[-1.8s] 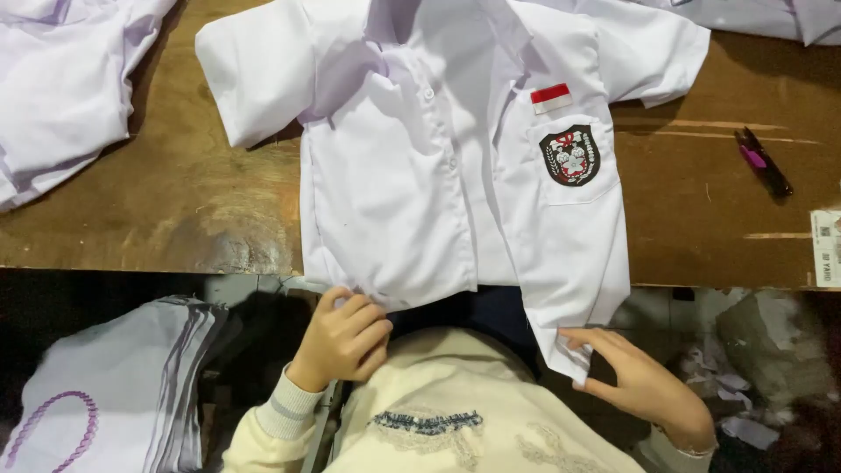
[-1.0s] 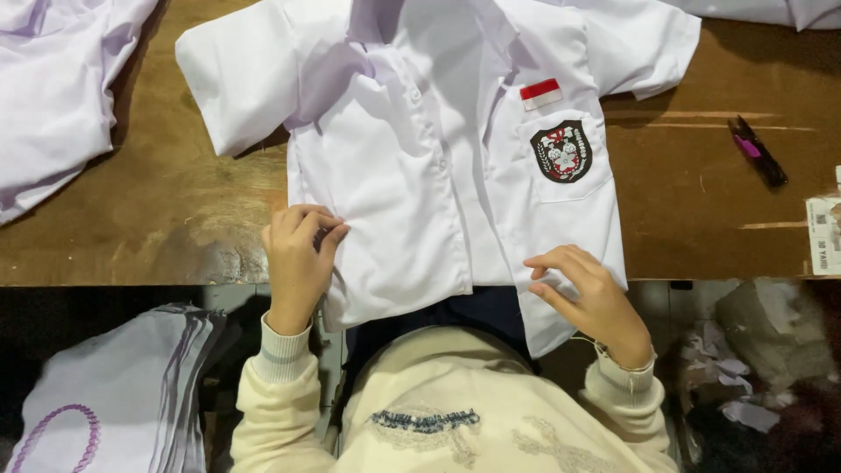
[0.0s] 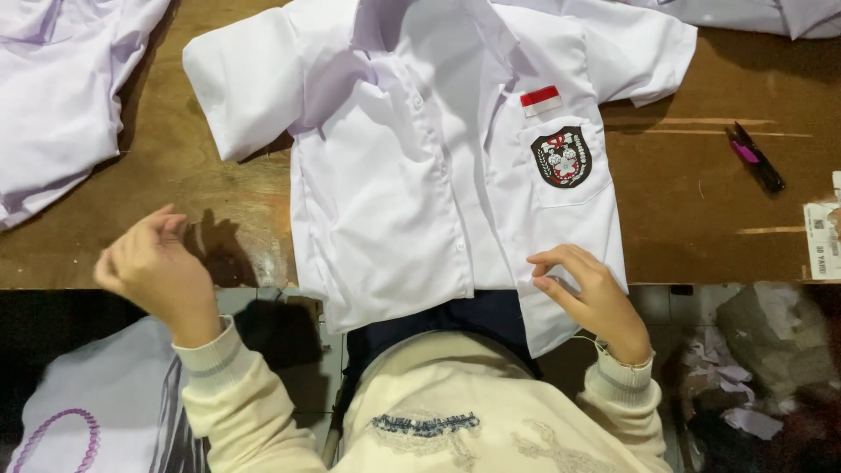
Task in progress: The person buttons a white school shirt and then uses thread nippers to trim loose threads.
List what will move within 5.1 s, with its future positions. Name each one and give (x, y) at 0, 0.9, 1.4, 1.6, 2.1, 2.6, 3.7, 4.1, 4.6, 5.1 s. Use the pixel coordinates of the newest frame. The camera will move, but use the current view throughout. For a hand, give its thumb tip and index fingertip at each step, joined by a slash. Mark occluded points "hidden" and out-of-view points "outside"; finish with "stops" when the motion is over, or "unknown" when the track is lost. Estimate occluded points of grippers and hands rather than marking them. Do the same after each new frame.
white school shirt with badge: (449, 155) (451, 159) (443, 156) (441, 155) (445, 160) (448, 152) (464, 165) stops
left hand: (171, 211)/(174, 214) (390, 21)/(344, 20) outside outside (438, 30)/outside (417, 13)/outside (263, 46)/(246, 1) (245, 98)/(227, 98) (184, 72)/(56, 4) (358, 46)/(336, 46)
right hand: (537, 279)/(528, 263) (492, 52)/(504, 54) (415, 8)/(425, 13) (439, 38)/(435, 11) (654, 53)/(681, 66) (688, 21)/(699, 25) (478, 50)/outside (481, 29)/outside outside (514, 4)/outside

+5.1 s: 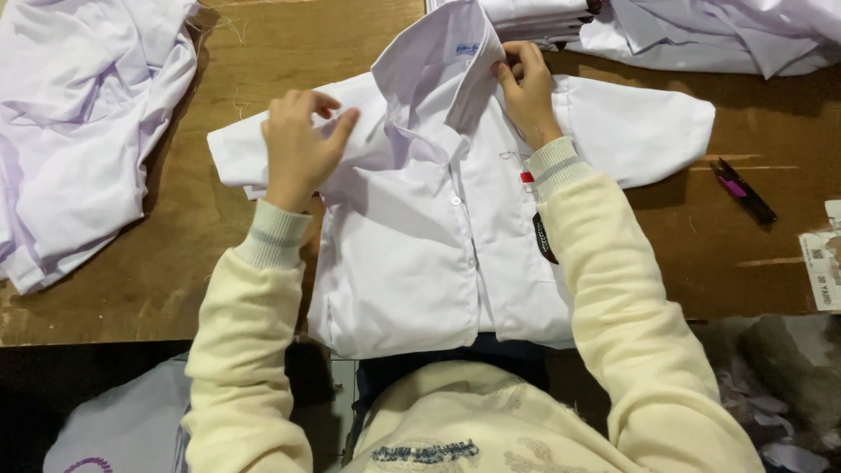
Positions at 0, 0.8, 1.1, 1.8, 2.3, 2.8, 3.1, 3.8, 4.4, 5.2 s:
left hand: (356, 111)/(337, 111) (431, 93)/(422, 65) (435, 101)/(441, 50) (442, 77)/(432, 38) (454, 110)/(447, 37) (449, 98)/(423, 28) (448, 101)/(425, 28) (436, 91)/(421, 25) (394, 61)/(413, 18) (492, 37)/(494, 61)
right hand: (498, 63)/(497, 54) (484, 77)/(493, 65) (500, 60)/(495, 60) (493, 49)/(507, 65) (542, 66)/(554, 24) (656, 80)/(665, 95) (562, 71)/(576, 59) (488, 88)/(516, 61) (520, 62)/(527, 59) (522, 61)/(542, 64)

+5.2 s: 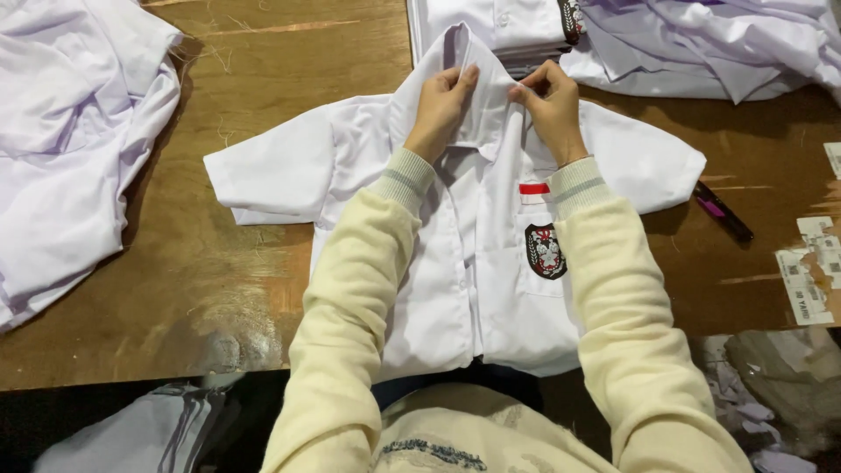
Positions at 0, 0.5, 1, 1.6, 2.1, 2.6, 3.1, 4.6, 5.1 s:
left hand: (476, 66)/(478, 88) (502, 92)/(505, 103) (412, 103)/(415, 84) (427, 92)/(421, 76) (427, 78)/(412, 85) (410, 72)/(410, 68) (408, 72)/(381, 97) (395, 138)/(388, 108) (396, 138)/(384, 119)
right hand: (505, 87)/(524, 90) (507, 97)/(502, 79) (498, 77)/(513, 81) (494, 79)/(498, 69) (491, 82)/(508, 90) (491, 87)/(504, 94) (484, 79)/(513, 81) (462, 354)/(446, 341) (467, 388)/(469, 378)

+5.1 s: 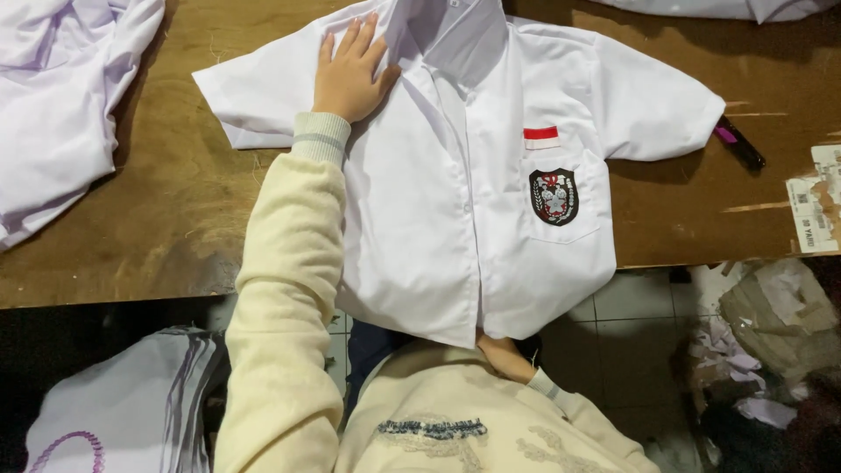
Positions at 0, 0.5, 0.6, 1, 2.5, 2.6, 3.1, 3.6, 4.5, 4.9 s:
left hand: (398, 66)/(386, 47) (373, 83)/(388, 18) (375, 84)/(392, 20) (426, 29)/(420, 7) (462, 40)/outside (467, 31)/outside (483, 58)/(470, 27) (460, 40)/(454, 21) unknown
right hand: (467, 327)/(470, 321) (513, 359)/(495, 343) (535, 340)/(507, 326) (487, 52)/outside outside outside (505, 30)/outside (582, 7)/outside (757, 123)/(781, 93) (625, 245)/(626, 242)

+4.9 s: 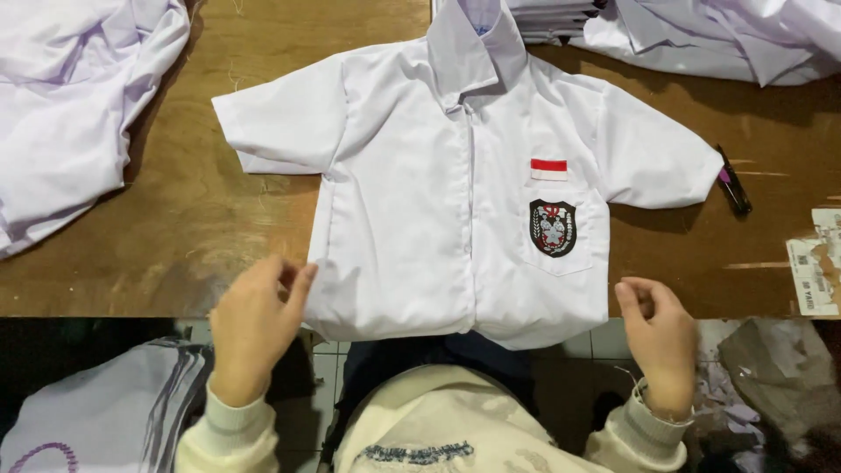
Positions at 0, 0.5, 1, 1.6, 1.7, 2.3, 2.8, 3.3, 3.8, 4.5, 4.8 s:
white school shirt with badge: (468, 191) (471, 190) (477, 220) (476, 220) (476, 220) (474, 209) stops
black and purple thread nippers: (732, 183) (732, 183) (732, 183) (732, 183) (732, 183) (730, 155) (783, 146) (531, 60) (505, 95) (501, 107) (485, 124)
left hand: (310, 266)/(289, 285) (325, 277)/(318, 286) (327, 315)/(304, 300) (321, 305)/(311, 278) (361, 302)/(360, 273) (432, 356)/(452, 324) (443, 274)/(464, 258) (477, 128)/(486, 116) (441, 103)/(459, 100) (436, 118)/(465, 109) (437, 115)/(463, 99)
right hand: (626, 285)/(627, 282) (619, 291)/(622, 296) (630, 311)/(660, 282) (687, 296)/(713, 271) (742, 255)/(764, 240) (748, 181)/(747, 173) (806, 176)/(808, 161) (518, 71)/(521, 83) (482, 117)/(500, 108) (478, 130)/(499, 122) (483, 138)/(496, 129)

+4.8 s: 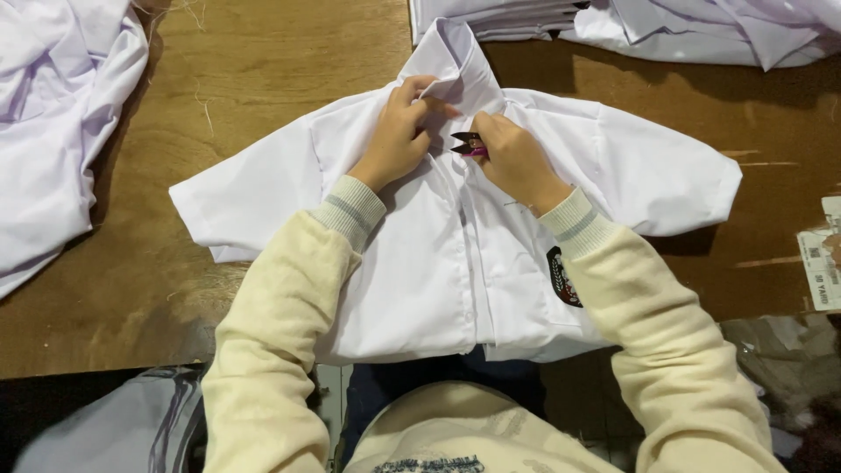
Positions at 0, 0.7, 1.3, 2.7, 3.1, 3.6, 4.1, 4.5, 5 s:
black and purple thread nippers: (472, 145) (491, 125) (498, 116) (497, 148) (491, 149) stops
left hand: (420, 130)/(447, 112) (426, 139)/(453, 132) (473, 165)/(465, 146) (467, 146)/(459, 141) stops
right hand: (471, 149)/(484, 141) (473, 136)/(496, 133) (475, 128)/(495, 128) (493, 162)/(492, 146) stops

